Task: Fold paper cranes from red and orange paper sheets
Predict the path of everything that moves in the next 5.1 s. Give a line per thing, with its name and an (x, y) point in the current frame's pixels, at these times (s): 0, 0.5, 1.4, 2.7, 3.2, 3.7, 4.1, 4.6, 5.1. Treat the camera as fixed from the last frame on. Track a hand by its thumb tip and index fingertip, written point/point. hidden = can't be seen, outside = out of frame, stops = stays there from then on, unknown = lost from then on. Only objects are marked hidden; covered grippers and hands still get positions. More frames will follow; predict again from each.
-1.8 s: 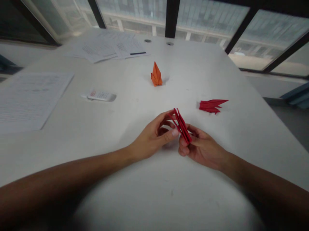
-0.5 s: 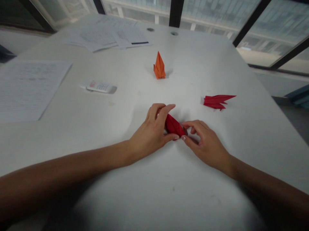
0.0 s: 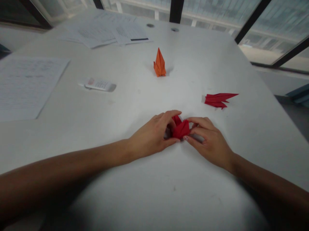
red paper crane: (180, 128) (181, 127) (178, 127) (178, 129) (176, 129) (176, 126) (172, 132) (176, 127) (186, 119)
left hand: (179, 140)/(181, 115) (176, 136)/(179, 123) (173, 135)/(180, 114) (175, 129)/(182, 126) (174, 129)/(180, 117) (173, 126)/(173, 112) (175, 126)/(176, 115) (179, 118)/(173, 110) (187, 136)/(179, 125)
right hand: (186, 136)/(187, 139) (186, 136)/(184, 125) (181, 140)/(184, 136) (181, 136)/(180, 130) (183, 138)/(179, 136) (183, 135)/(182, 125) (181, 131)/(181, 118) (179, 131)/(178, 124) (189, 124)/(192, 123)

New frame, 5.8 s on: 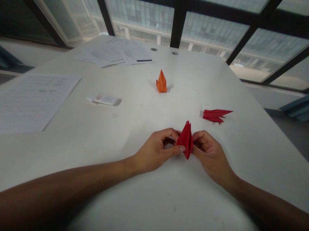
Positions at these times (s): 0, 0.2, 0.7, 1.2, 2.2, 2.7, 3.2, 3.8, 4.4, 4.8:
red paper crane: (186, 140) (185, 140) (185, 136) (185, 138) (186, 141) (184, 140) (182, 136) (183, 146) (187, 144) (184, 136)
left hand: (187, 150)/(181, 147) (188, 149)/(181, 145) (184, 145)/(175, 137) (184, 144)/(179, 143) (184, 146)/(181, 146) (181, 140)/(179, 139) (177, 135)/(175, 133) (179, 142)/(184, 138) (182, 150)/(185, 143) (175, 136)/(174, 136)
right hand: (186, 145)/(192, 142) (186, 146)/(193, 142) (184, 149)/(185, 143) (190, 145)/(189, 140) (191, 145)/(194, 146) (192, 141)/(194, 145) (197, 140)/(198, 144) (188, 147)/(186, 146) (190, 147)/(191, 151) (194, 139)/(197, 144)

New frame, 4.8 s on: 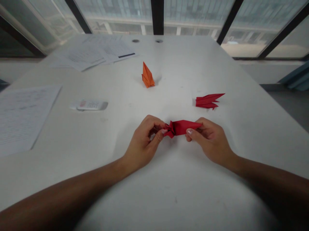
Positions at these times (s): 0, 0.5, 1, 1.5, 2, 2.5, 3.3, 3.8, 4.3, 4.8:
red paper crane: (177, 128) (178, 128) (176, 135) (176, 137) (178, 137) (177, 137) (179, 141) (175, 136) (172, 137) (175, 141)
left hand: (167, 131)/(166, 130) (168, 131)/(167, 132) (172, 141)/(168, 141) (174, 144)/(169, 147) (176, 146)/(172, 149) (176, 146)/(173, 150) (177, 149)/(174, 152) (173, 143)/(169, 144) (172, 142)/(166, 133) (175, 147)/(170, 138)
right hand: (187, 130)/(191, 134) (185, 130)/(187, 131) (188, 133)/(193, 124) (186, 138)/(182, 126) (187, 140)/(181, 143) (186, 141)/(179, 141) (184, 140)/(186, 140) (190, 134)/(186, 130) (183, 139)/(181, 132) (187, 141)/(180, 136)

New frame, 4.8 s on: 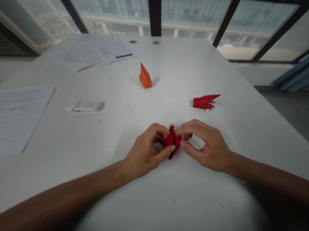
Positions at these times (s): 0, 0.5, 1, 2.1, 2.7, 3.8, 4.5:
left hand: (173, 148)/(168, 138) (173, 147)/(169, 136) (174, 147)/(170, 135) (175, 149)/(172, 136) (171, 149)/(170, 141) (175, 153)/(173, 144) (171, 145)/(167, 132)
right hand: (184, 141)/(177, 137) (183, 136)/(179, 136) (182, 141)/(181, 138) (187, 142)/(183, 146) (180, 149)/(183, 146) (188, 149)/(185, 149) (186, 146)/(185, 143)

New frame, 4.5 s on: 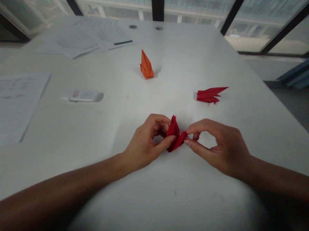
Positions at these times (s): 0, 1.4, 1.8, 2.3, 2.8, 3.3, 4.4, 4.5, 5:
left hand: (173, 139)/(170, 125) (183, 152)/(181, 141) (182, 150)/(182, 142) (182, 153)/(180, 145) (182, 153)/(181, 146) (182, 152)/(181, 145) (180, 152)/(180, 147) (179, 151)/(180, 146) (180, 146)/(180, 144)
right hand: (189, 140)/(188, 137) (190, 145)/(182, 149) (190, 147)/(183, 150) (188, 148)/(185, 150) (189, 149)/(183, 150) (191, 155)/(183, 149) (191, 151)/(187, 155) (188, 150)/(184, 149) (183, 144)/(185, 147)

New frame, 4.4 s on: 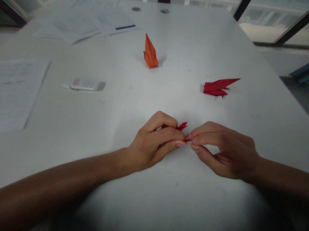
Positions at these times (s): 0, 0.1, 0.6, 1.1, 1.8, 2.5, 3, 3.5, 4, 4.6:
red paper crane: (180, 131) (180, 130) (178, 130) (170, 127) (178, 126) (178, 124) (178, 123) (184, 132) (181, 116) (179, 119)
left hand: (184, 145)/(185, 140) (183, 145)/(184, 140) (185, 139)/(185, 137) (182, 131)/(180, 132) (180, 132)/(185, 120) (180, 133)/(173, 103) (174, 125)/(173, 104) (182, 134)/(181, 129) (168, 113)/(165, 115) (169, 115)/(165, 111)
right hand: (196, 145)/(192, 148) (192, 144)/(189, 142) (188, 138)/(189, 141) (188, 138)/(185, 136) (181, 140)/(184, 126) (189, 123)/(190, 123) (204, 120)/(190, 124) (184, 130)/(184, 131) (195, 114)/(198, 121) (193, 118)/(195, 121)

